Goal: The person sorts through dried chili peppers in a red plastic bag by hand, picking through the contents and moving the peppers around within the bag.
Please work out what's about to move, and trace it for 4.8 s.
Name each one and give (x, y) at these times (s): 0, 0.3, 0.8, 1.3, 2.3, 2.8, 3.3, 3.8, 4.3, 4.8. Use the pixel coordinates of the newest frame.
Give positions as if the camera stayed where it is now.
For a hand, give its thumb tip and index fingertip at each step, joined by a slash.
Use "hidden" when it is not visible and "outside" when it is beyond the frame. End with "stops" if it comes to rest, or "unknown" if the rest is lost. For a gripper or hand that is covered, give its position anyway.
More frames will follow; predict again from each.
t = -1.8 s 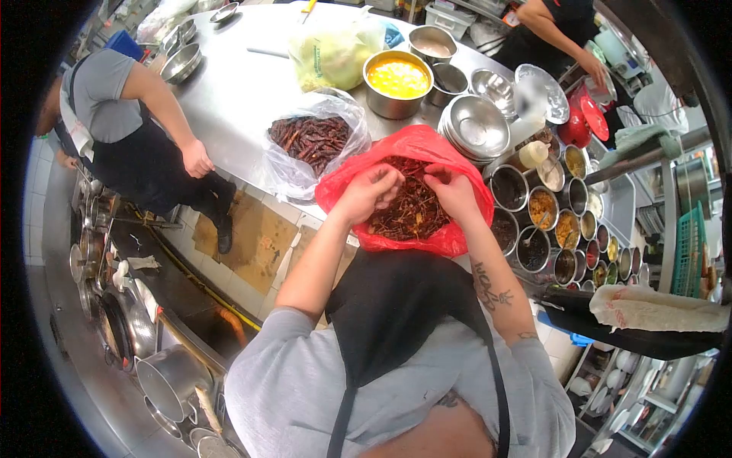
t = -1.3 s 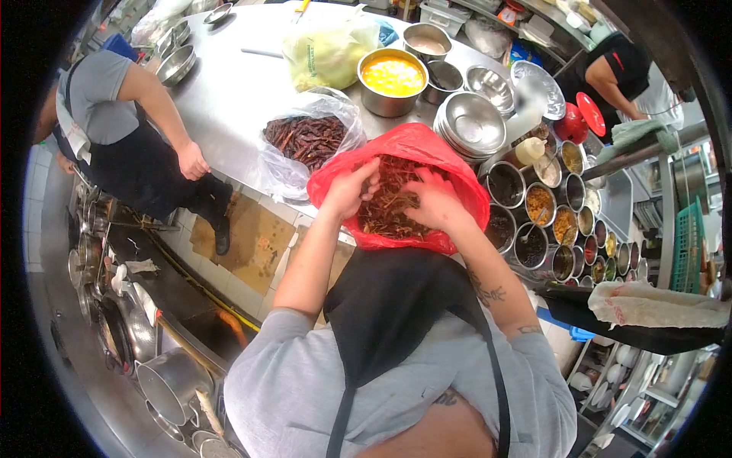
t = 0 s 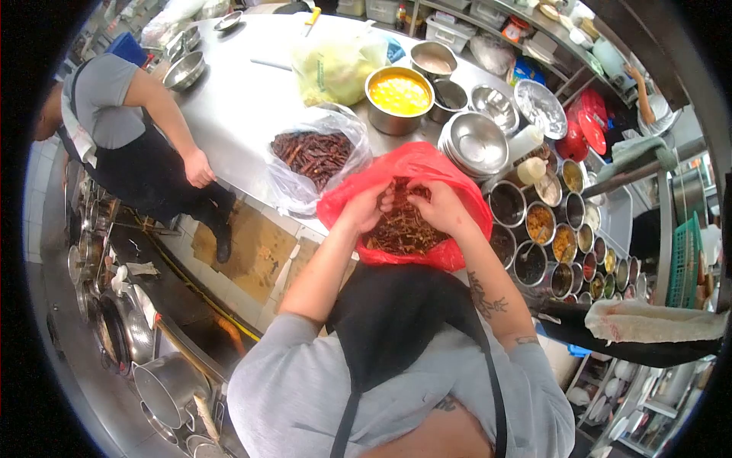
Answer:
handful of dried chili peppers: (383, 199) (383, 193) (376, 196) (396, 193) (379, 206) (396, 194) (389, 199) (381, 189) (389, 187) (399, 195)
left hand: (386, 177)/(390, 184) (385, 173)/(387, 183) (384, 175)/(384, 182) (415, 195)/(415, 196) (384, 186)/(385, 193) (413, 196)/(413, 197) (393, 179)/(398, 184) (396, 186)/(397, 189) (405, 183)/(406, 187) (413, 195)/(415, 195)
right hand: (413, 199)/(411, 190) (391, 197)/(389, 182) (417, 213)/(414, 201) (417, 212)/(413, 208) (433, 222)/(426, 216) (430, 203)/(432, 201) (428, 193)/(428, 186) (422, 204)/(425, 199) (421, 195)/(417, 198) (418, 203)/(418, 202)

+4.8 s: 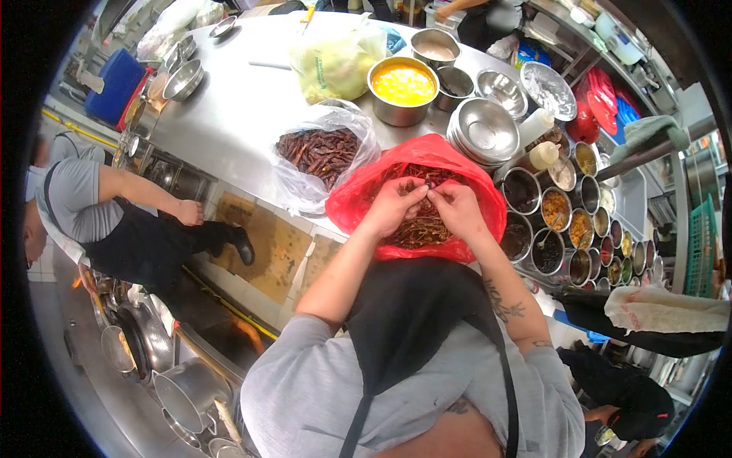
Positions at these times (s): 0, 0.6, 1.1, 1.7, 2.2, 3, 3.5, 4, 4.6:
handful of dried chili peppers: (409, 189) (415, 202) (402, 183) (412, 205) (411, 193) (418, 209) (393, 205) (348, 140) hidden
left hand: (424, 188)/(426, 188) (430, 209)/(429, 204) (420, 180)/(419, 180) (416, 186)/(423, 193) (433, 195)/(429, 194) (423, 185)/(429, 193) (408, 181)/(407, 192) (363, 141)/(351, 113) (435, 208)/(435, 199)
right hand: (430, 196)/(430, 194) (437, 195)/(439, 197) (442, 189)/(443, 188) (453, 181)/(450, 183) (450, 207)/(446, 199) (440, 203)/(436, 204) (447, 201)/(446, 194) (450, 220)/(448, 201) (450, 201)/(448, 189)

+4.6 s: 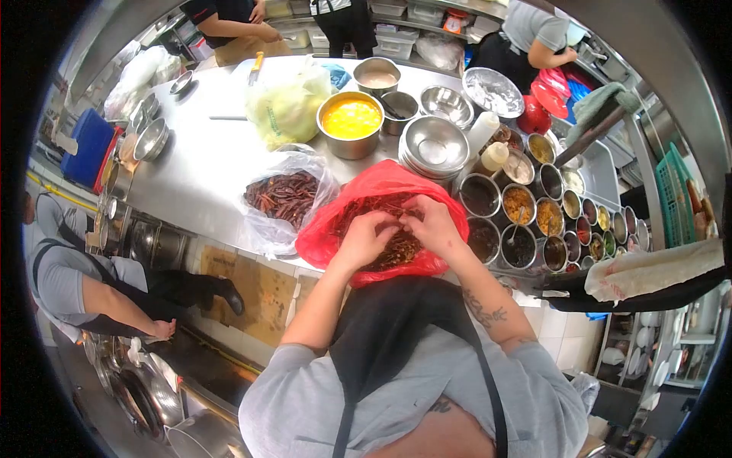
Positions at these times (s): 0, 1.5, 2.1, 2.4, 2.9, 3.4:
left hand: (395, 230)/(394, 221) (374, 208)/(377, 206) (401, 216)/(398, 213) (405, 217)/(404, 210) (398, 221)/(400, 212) (396, 195)/(398, 194)
right hand: (408, 220)/(405, 209) (396, 219)/(402, 213) (404, 205)/(401, 210) (420, 202)/(423, 197) (414, 201)/(415, 199) (399, 209)/(399, 209)

